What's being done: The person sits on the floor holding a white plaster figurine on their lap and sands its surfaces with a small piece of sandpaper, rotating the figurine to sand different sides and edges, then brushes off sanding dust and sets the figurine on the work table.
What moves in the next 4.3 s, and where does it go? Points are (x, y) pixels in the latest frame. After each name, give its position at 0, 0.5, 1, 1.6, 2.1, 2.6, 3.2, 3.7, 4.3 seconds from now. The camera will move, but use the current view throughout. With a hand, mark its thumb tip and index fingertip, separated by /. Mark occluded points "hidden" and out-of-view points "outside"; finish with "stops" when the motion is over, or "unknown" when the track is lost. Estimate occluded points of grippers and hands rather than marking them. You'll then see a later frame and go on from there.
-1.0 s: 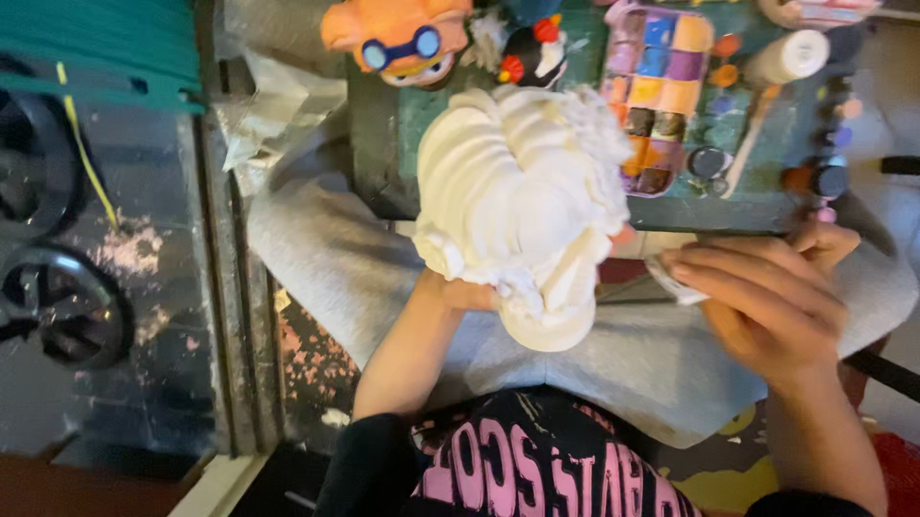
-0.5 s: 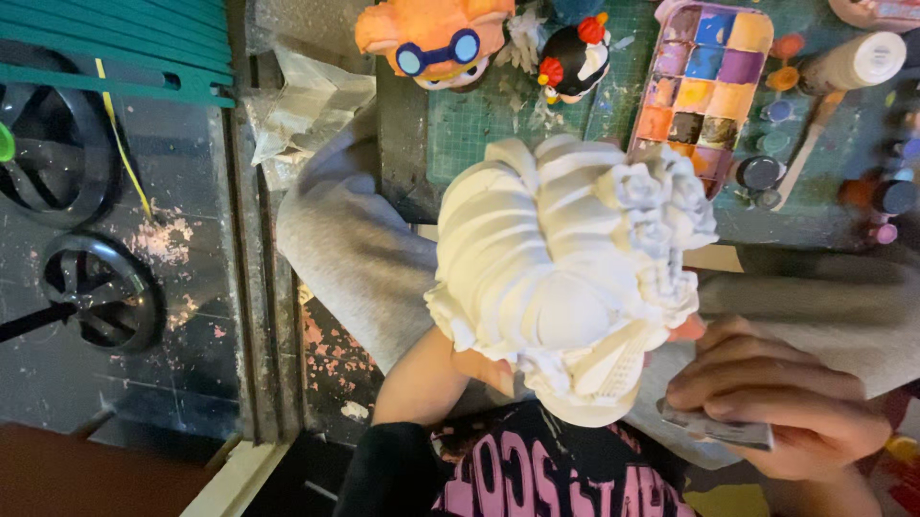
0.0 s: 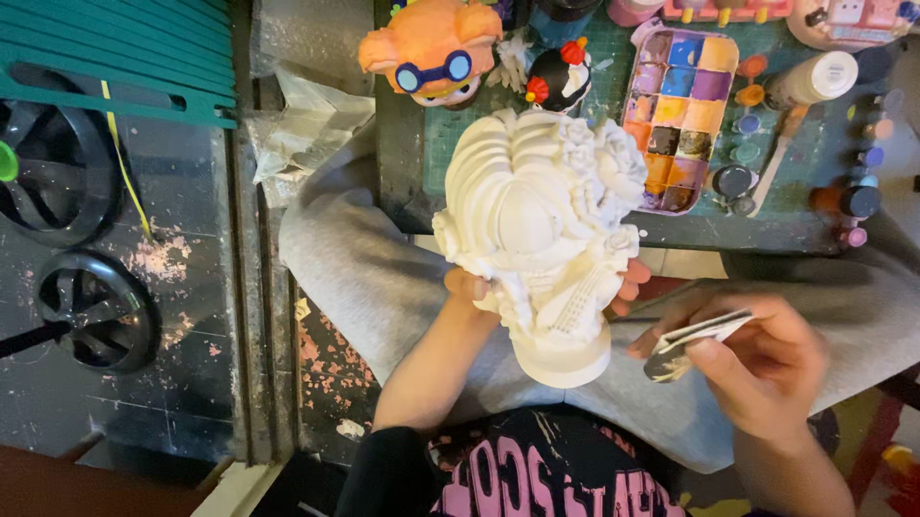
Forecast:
white plaster figurine: (543, 241) (542, 279) (587, 231) (585, 227) (582, 257) (557, 269) (548, 272) (511, 231) (446, 221)
folded piece of sandpaper: (693, 345) (679, 363) (758, 343) (678, 323) (664, 324) (660, 315) (659, 299) (650, 252) (569, 224)
left hand: (522, 303)/(574, 215) (548, 324)/(604, 204) (617, 320)/(554, 149) (600, 275)/(527, 150) (614, 312)/(510, 161) (560, 260)/(518, 167) (532, 316)/(537, 205) (505, 255)/(489, 174) (446, 241)/(416, 171)
right hand: (700, 347)/(704, 317) (691, 365)/(683, 330) (742, 359)/(746, 336) (722, 331)/(700, 317) (736, 317)/(694, 319) (720, 280)/(678, 295) (714, 274)/(682, 284) (690, 213)/(639, 205) (577, 211)/(578, 198)

